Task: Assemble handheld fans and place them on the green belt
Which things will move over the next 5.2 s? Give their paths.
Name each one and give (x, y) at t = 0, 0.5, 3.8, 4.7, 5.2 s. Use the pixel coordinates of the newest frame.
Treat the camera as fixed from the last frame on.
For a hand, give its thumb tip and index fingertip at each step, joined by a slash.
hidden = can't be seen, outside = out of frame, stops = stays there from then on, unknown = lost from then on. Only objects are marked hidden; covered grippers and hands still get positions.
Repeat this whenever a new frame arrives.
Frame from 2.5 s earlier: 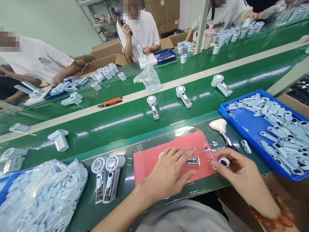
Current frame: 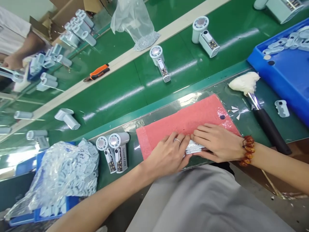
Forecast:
light blue handheld fan: (192, 147) (193, 147) (136, 74) stops
light blue handheld fan: (68, 119) (68, 119) (94, 107) (200, 135) (205, 134)
small blue cover with black button: hidden hidden outside (216, 138) (196, 140)
left hand: (193, 154)/(189, 137) (192, 152)/(189, 139) (88, 94)/(74, 85) (190, 141)/(192, 128) (192, 143)/(190, 129)
right hand: (194, 153)/(194, 144) (194, 153)/(193, 144) outside (217, 142)/(213, 139) (200, 141)/(195, 139)

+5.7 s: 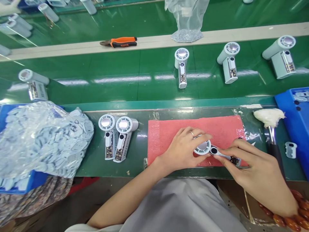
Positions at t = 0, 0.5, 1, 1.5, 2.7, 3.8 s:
light blue handheld fan: (213, 151) (214, 156) (216, 166) (218, 166) (220, 164) (219, 162)
small blue cover with black button: (219, 153) (219, 157) (217, 171) hidden hidden hidden
left hand: (211, 154)/(211, 140) (210, 157)/(210, 149) (209, 171)/(208, 153) (211, 171)/(212, 154) (210, 168)/(213, 154) (212, 169)/(210, 152)
right hand: (219, 154)/(219, 156) (213, 160)/(215, 155) (212, 171)/(210, 158) (212, 171)/(210, 157) (215, 168)/(213, 153) (212, 169)/(213, 152)

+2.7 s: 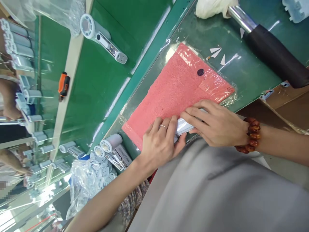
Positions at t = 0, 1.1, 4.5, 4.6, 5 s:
light blue handheld fan: (183, 126) (179, 127) (17, 72) stops
light blue handheld fan: (71, 150) (71, 150) (32, 149) (55, 142) (166, 109)
left hand: (185, 132)/(179, 117) (184, 133)/(178, 116) outside unknown
right hand: (190, 129)/(179, 116) (185, 133)/(177, 116) unknown

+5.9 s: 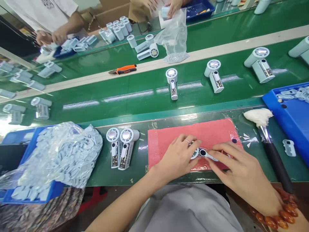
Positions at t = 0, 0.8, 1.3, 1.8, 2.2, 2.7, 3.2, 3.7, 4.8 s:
small blue cover with black button: (208, 155) (205, 154) (208, 156) (210, 154) (216, 155) (225, 163) (222, 157) (231, 162) (219, 154)
left hand: (201, 156)/(201, 144) (202, 156)/(200, 148) (203, 158)/(203, 150) (208, 155)/(208, 150) (210, 157)/(214, 151) (222, 166)/(227, 160) (220, 160)/(225, 156) (236, 169)/(241, 162) (206, 159)/(207, 144)
right hand: (212, 156)/(208, 156) (210, 154)/(206, 158) (217, 160)/(213, 155) (219, 157)/(214, 152) (225, 158)/(218, 158) (232, 162)/(221, 163) (226, 154)/(226, 157) (241, 157)/(238, 165) (223, 158)/(221, 154)

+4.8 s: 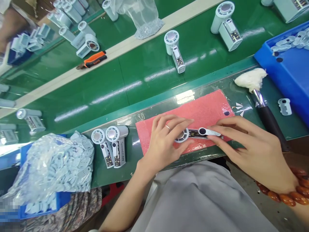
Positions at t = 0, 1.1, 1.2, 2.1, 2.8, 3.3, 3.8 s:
light blue handheld fan: (192, 134) (196, 135) (198, 138) (201, 148) (201, 147) (201, 140) (198, 141)
small blue cover with black button: (209, 132) (197, 136) (200, 140) hidden hidden (207, 147) (203, 147)
left hand: (196, 140)/(195, 125) (194, 139)/(194, 136) (193, 144)/(195, 142) (198, 156)/(197, 139) (197, 153)/(198, 140) (204, 145)/(181, 115) (202, 145)/(176, 116)
right hand: (214, 135)/(211, 132) (204, 140)/(198, 135) (203, 147)/(198, 133) (199, 156)/(201, 144) (198, 155)/(198, 144) (210, 149)/(199, 146) (205, 151)/(194, 146)

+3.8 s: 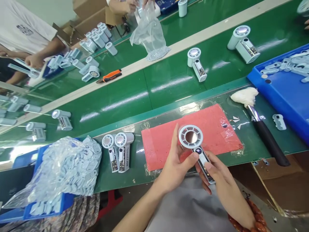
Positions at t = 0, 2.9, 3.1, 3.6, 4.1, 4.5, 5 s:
light blue handheld fan: (196, 150) (160, 76) stops
light blue handheld fan: (62, 120) outside (46, 112) (187, 144) (188, 144) stops
small blue cover with black button: (201, 155) (161, 79) stops
small blue cover with black button: hidden (218, 139) (214, 140) (239, 138) (194, 144) (184, 146) (185, 145)
left hand: (199, 152)/(178, 126) (8, 60)/(33, 66) (25, 101)/(43, 86) (193, 148)/(204, 139) (187, 149)/(183, 133) (186, 149)/(183, 135) (186, 148)/(183, 138)
right hand: (203, 159)/(194, 155) (214, 145)/(211, 140) (217, 143)/(209, 141) (241, 144)/(233, 142) (196, 144)/(191, 141) (186, 147)/(182, 147) (188, 148)/(183, 145)

